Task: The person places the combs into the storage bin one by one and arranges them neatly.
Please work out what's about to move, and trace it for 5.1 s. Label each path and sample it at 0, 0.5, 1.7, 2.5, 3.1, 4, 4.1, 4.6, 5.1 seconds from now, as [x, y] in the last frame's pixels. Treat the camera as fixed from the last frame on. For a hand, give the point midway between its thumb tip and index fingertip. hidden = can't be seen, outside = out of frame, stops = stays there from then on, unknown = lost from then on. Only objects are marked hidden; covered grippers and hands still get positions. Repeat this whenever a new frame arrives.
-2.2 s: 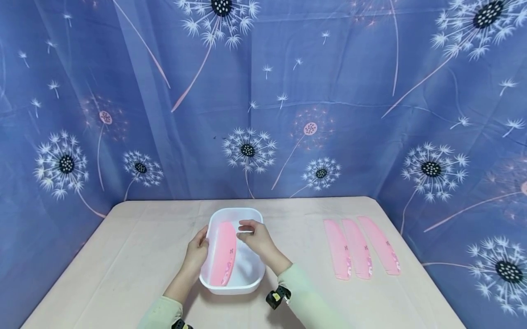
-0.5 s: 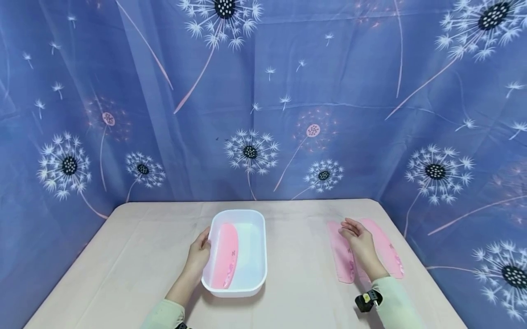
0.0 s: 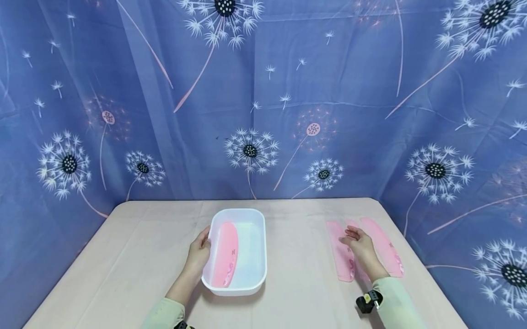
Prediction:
pink plastic comb: [341, 251] [340, 252] [336, 250] [328, 247] [314, 241] [298, 237] [295, 237] [281, 238] [269, 242]
right hand: [347, 233] [346, 238] [342, 243] [339, 234] [324, 231] [308, 225] [305, 225] [290, 226] [278, 229]

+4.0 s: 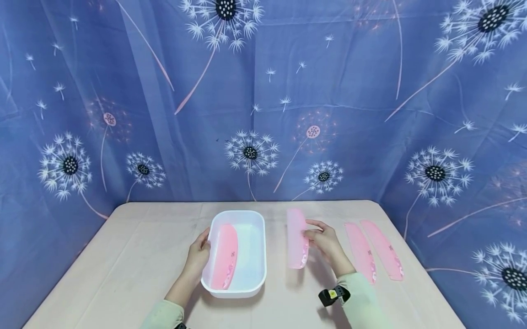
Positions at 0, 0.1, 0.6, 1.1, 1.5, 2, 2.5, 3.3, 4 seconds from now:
pink plastic comb: [297, 239] [295, 239] [280, 240] [269, 244] [266, 245] [262, 247] [258, 251] [247, 258] [247, 258]
right hand: [308, 227] [305, 227] [290, 228] [278, 230] [275, 233] [270, 234] [267, 237] [287, 226] [333, 219]

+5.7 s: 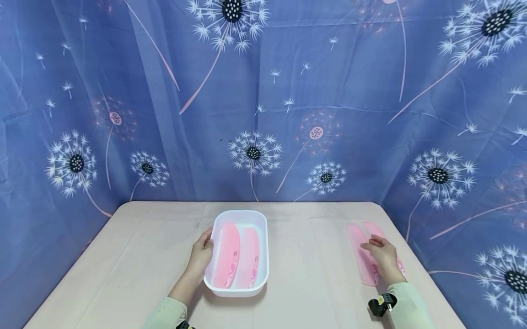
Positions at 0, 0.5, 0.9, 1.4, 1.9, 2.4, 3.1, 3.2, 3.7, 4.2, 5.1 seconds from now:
pink plastic comb: [363, 253] [361, 255] [360, 255] [359, 254] [358, 254] [355, 253] [344, 249] [341, 248] [328, 246] [317, 244] [293, 238]
right hand: [370, 240] [364, 244] [363, 245] [363, 246] [369, 245] [367, 244] [355, 239] [353, 238] [341, 236] [329, 234] [304, 227]

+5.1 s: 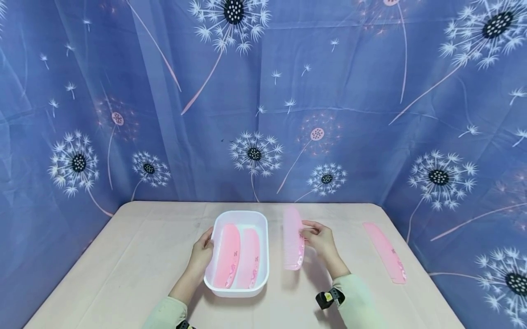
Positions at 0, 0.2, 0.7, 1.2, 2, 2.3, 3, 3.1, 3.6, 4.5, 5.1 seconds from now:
pink plastic comb: [293, 239] [285, 240] [273, 245] [268, 248] [259, 252] [250, 256] stops
right hand: [304, 228] [296, 228] [283, 232] [277, 234] [269, 237] [272, 236] [314, 223] [323, 221] [366, 222] [388, 239] [390, 243]

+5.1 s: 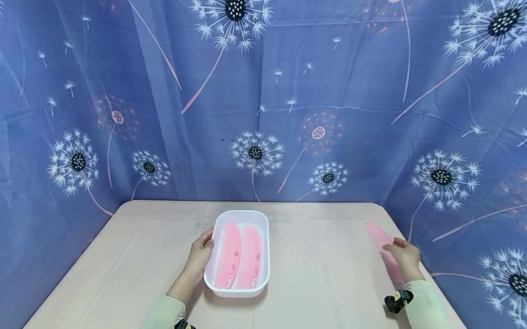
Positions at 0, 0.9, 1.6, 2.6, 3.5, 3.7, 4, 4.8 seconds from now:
pink plastic comb: [385, 252] [384, 252] [379, 252] [358, 241] [329, 242] [323, 243] [314, 243] [286, 241]
right hand: [392, 243] [389, 249] [389, 246] [369, 237] unknown

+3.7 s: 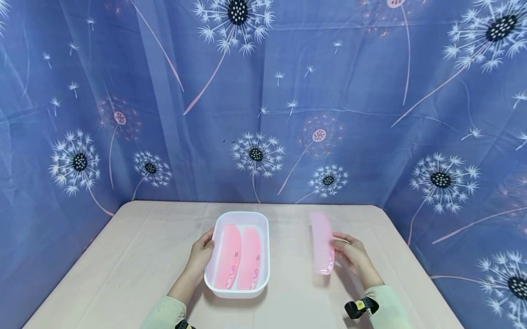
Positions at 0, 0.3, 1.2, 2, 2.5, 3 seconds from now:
pink plastic comb: [323, 244] [314, 245] [286, 242] [272, 244] [268, 247] hidden
right hand: [334, 239] [327, 239] [297, 235] [283, 236] [279, 239] unknown

